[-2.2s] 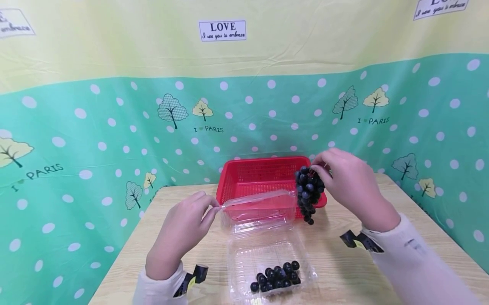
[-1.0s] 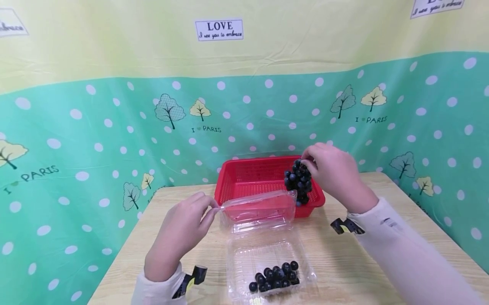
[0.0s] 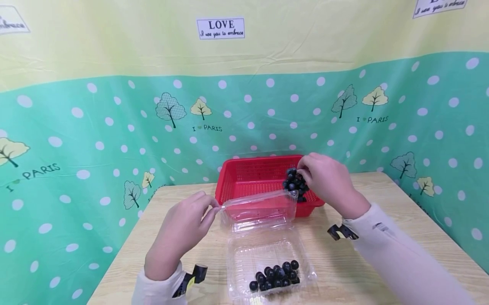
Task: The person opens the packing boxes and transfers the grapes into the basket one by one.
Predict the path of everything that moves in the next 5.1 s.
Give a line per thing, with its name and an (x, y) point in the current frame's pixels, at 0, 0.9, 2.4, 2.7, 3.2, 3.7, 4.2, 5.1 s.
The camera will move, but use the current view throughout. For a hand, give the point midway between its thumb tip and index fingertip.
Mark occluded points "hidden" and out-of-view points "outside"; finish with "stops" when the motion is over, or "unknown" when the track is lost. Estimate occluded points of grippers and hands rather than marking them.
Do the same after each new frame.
large bunch of dark grapes: (296, 186) (294, 190) (285, 195) stops
right hand: (297, 173) (296, 181) (292, 192) (292, 194) (295, 196) (295, 197) (296, 197) (301, 198)

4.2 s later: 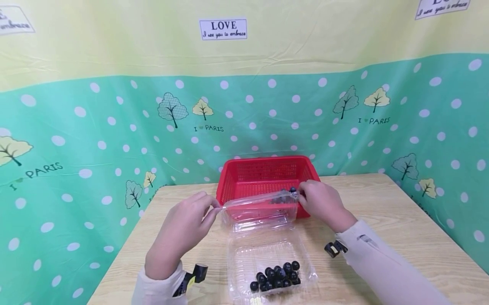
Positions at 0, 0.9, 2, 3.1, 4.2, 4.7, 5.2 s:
right hand: (297, 198) (302, 199) (305, 209) (300, 232) (296, 261) (297, 267) (298, 272)

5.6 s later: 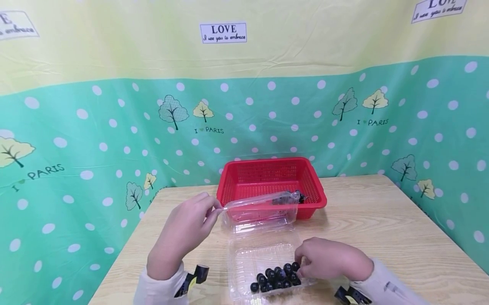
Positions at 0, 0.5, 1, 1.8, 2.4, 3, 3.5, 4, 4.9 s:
right hand: (297, 276) (298, 277) (300, 278) (298, 272) (294, 266) (293, 273) (293, 273) (291, 272) (292, 260)

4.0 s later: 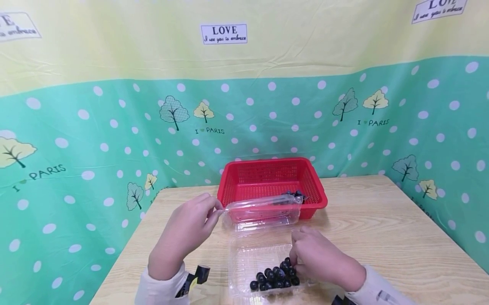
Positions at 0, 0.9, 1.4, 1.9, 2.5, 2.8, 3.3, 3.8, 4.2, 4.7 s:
small bunch of dark grapes: (278, 275) (277, 272) (280, 270) (281, 268) (285, 266) (286, 265) (291, 261) (294, 257) (297, 253) (299, 252)
right hand: (292, 273) (293, 260) (293, 257) (293, 255) (294, 253) (295, 252) (297, 249) (298, 246) (300, 244) (301, 242)

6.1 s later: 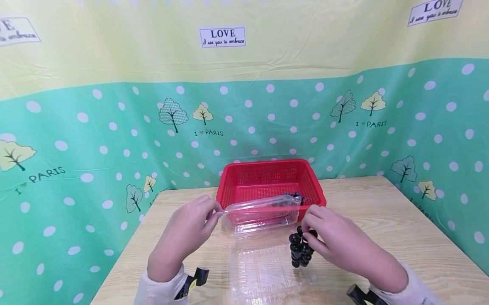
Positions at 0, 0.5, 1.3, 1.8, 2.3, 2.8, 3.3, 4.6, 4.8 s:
small bunch of dark grapes: (301, 247) (303, 243) (307, 237) (307, 232) (307, 224) (313, 215) (317, 209) (318, 198) (318, 198)
right hand: (304, 239) (306, 235) (312, 226) (313, 222) (317, 217) (326, 208) (333, 203) (335, 194) (334, 194)

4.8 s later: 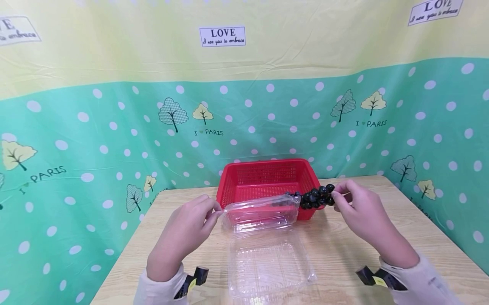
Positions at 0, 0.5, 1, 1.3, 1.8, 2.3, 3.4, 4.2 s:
small bunch of dark grapes: (318, 197) (316, 198) (315, 197) (314, 196) (314, 196) (315, 195) (309, 196) (305, 194)
right hand: (334, 194) (331, 196) (330, 195) (330, 196) (330, 196) (332, 195) (322, 199) (318, 207)

